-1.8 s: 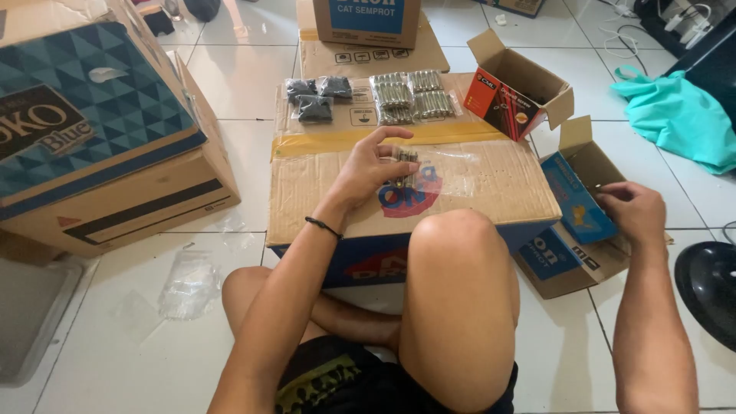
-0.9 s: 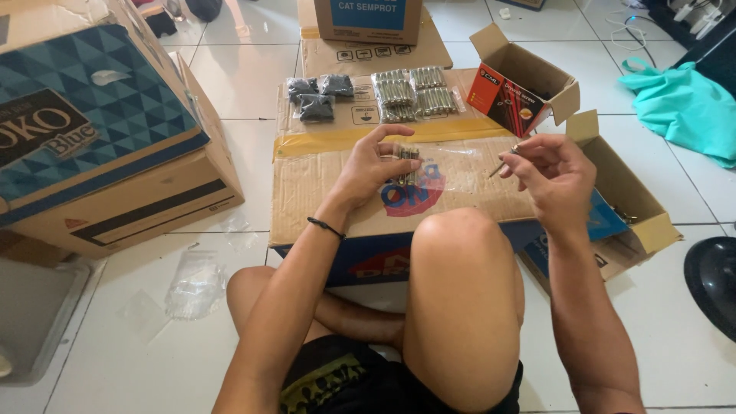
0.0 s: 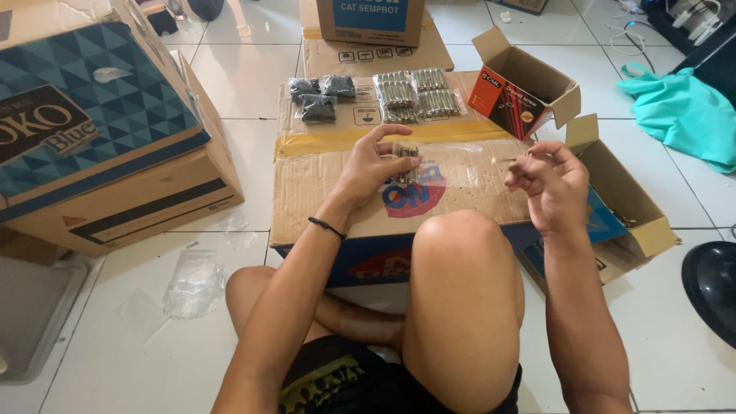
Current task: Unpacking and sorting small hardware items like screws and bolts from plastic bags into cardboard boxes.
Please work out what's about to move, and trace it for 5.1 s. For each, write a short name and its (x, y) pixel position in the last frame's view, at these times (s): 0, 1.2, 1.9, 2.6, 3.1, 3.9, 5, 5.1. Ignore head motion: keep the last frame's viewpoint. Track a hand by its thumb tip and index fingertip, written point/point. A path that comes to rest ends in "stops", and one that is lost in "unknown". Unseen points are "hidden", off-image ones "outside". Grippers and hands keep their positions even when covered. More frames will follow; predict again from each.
brass-colored bolt: (509, 160) (490, 142) (459, 156) (436, 159) (431, 163) (421, 169) (421, 173) hidden
right hand: (523, 159)/(532, 152) (490, 166)/(487, 140) (474, 159)/(463, 144) (443, 161)/(442, 150) (443, 163)/(437, 157) (441, 170)/(433, 170) (439, 173)/(429, 169) (448, 167)/(444, 165)

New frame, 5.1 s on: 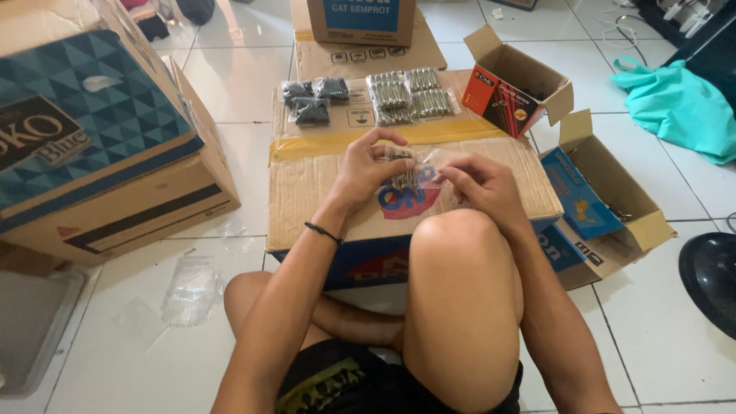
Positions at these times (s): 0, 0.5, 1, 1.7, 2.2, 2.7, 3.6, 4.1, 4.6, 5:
brass-colored bolt: hidden hidden hidden (629, 178) (542, 154) (477, 153) (426, 162) (421, 170) hidden hidden
right hand: (443, 169)/(439, 167) (609, 191)/(606, 189) (589, 205)/(599, 198) (617, 172)/(616, 173) (547, 157)/(568, 139) (478, 145)/(495, 136) (442, 177)/(433, 148) (451, 167)/(431, 157) (451, 172)/(435, 170) (452, 173)/(432, 174)

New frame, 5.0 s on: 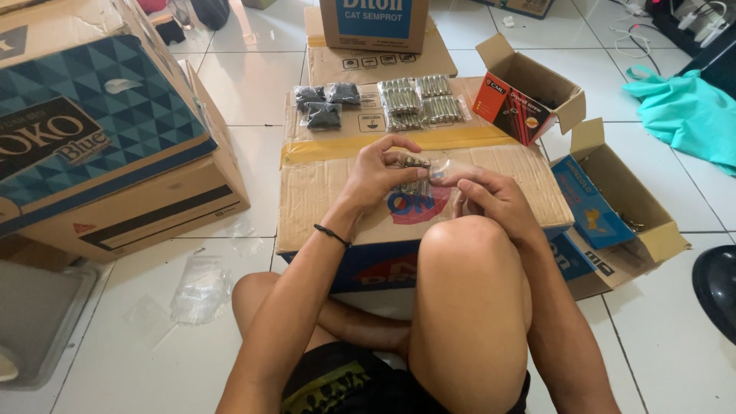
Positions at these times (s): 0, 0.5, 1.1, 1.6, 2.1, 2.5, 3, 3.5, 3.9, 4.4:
brass-colored bolt: hidden hidden hidden hidden hidden (612, 197) (584, 169) (490, 185) (476, 150) (442, 174)
left hand: (427, 177)/(420, 148) (424, 167)/(415, 150) (423, 164)/(413, 147) (425, 166)/(414, 148) (424, 166)/(414, 148) (423, 166)/(414, 148) (420, 164)/(411, 148) (420, 169)/(411, 142) stops
right hand: (461, 179)/(441, 180) (629, 155)/(632, 154) (592, 215)/(598, 200) (595, 207)/(600, 193) (598, 207)/(595, 202) (608, 196)/(610, 191) (599, 170)/(610, 166) (504, 191)/(496, 184) (472, 156)/(492, 134) (471, 171)/(444, 171)

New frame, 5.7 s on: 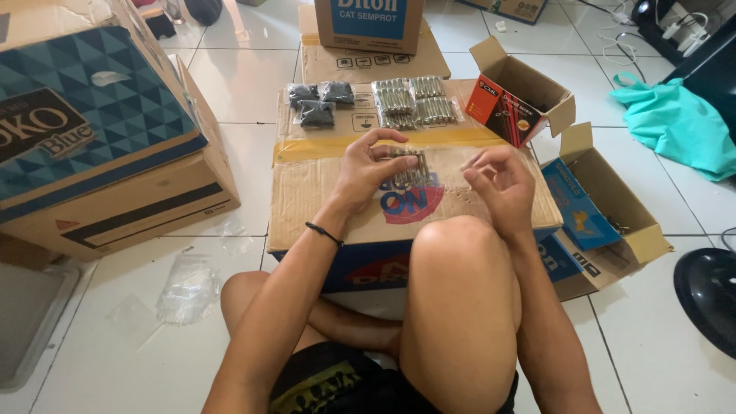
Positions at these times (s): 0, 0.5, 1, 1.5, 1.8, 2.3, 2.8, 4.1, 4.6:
clear plastic bag of bolts: (415, 168) (422, 167) (426, 168) (430, 171) (425, 172) (424, 171) (413, 170) stops
brass-colored bolt: hidden hidden hidden hidden hidden hidden hidden (556, 168) (494, 171)
left hand: (418, 165)/(406, 138) (421, 168)/(410, 140) (422, 169)/(421, 148) (435, 172)/(431, 165) (437, 172)/(434, 167) (435, 171)/(433, 171) (420, 162)/(420, 161) (422, 169)/(428, 163) (423, 169)/(423, 161)
right hand: (466, 167)/(479, 163) (420, 175)/(432, 195) (424, 175)/(430, 192) (432, 174)/(438, 194) (425, 177)/(433, 201) (428, 177)/(436, 200) (524, 171)/(507, 168) (566, 164)/(576, 161) (492, 177)/(482, 163)

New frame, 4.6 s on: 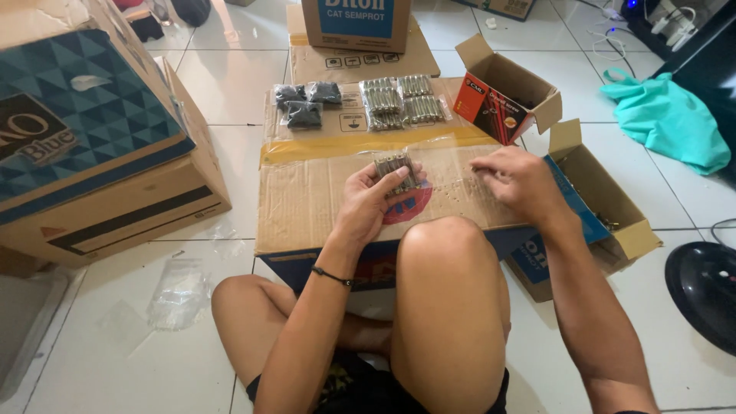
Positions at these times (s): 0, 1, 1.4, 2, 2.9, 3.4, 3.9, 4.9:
brass-colored bolt: (480, 169) (467, 141) (442, 164) (421, 169) (419, 175) (423, 174) (415, 178) (398, 169)
left hand: (407, 169)/(407, 161) (405, 168)/(403, 161) (406, 169)/(404, 160) (414, 175)/(407, 166) (415, 182)/(405, 173) (420, 185)/(408, 175) (417, 180)/(411, 172) (386, 165)/(389, 154)
right hand: (478, 175)/(468, 162) (477, 136)/(486, 129) (449, 157)/(461, 145) (449, 157)/(434, 147) (440, 169)/(435, 158) (443, 167)/(439, 153) (437, 176)/(433, 158) (459, 165)/(465, 139)

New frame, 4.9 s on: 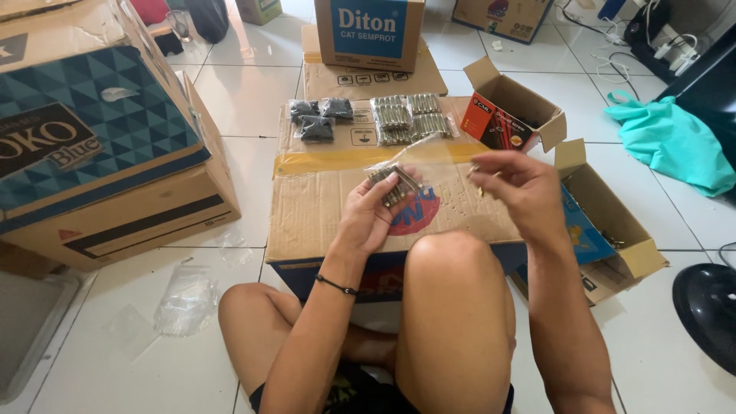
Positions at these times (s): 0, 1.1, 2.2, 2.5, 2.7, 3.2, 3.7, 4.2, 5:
brass-colored bolt: (408, 181) (421, 190) hidden hidden hidden hidden hidden hidden hidden
brass-colored bolt: (477, 182) (482, 152) (432, 183) (431, 185) (432, 180) (436, 183) (430, 175) (427, 179) (428, 183)
left hand: (397, 176)/(401, 166) (413, 187)/(416, 173) (419, 187)/(416, 174) (417, 184)/(414, 171) (415, 182)/(413, 171) (415, 182)/(413, 171) (410, 179)/(407, 170) (407, 180)/(404, 168) (408, 179)/(403, 165)
right hand: (468, 179)/(474, 154) (490, 140)/(510, 136) (433, 185)/(436, 165) (436, 177)/(436, 167) (443, 175)/(441, 168) (441, 173)/(443, 168) (437, 177)/(441, 170) (441, 175)/(445, 169) (438, 177)/(445, 177)

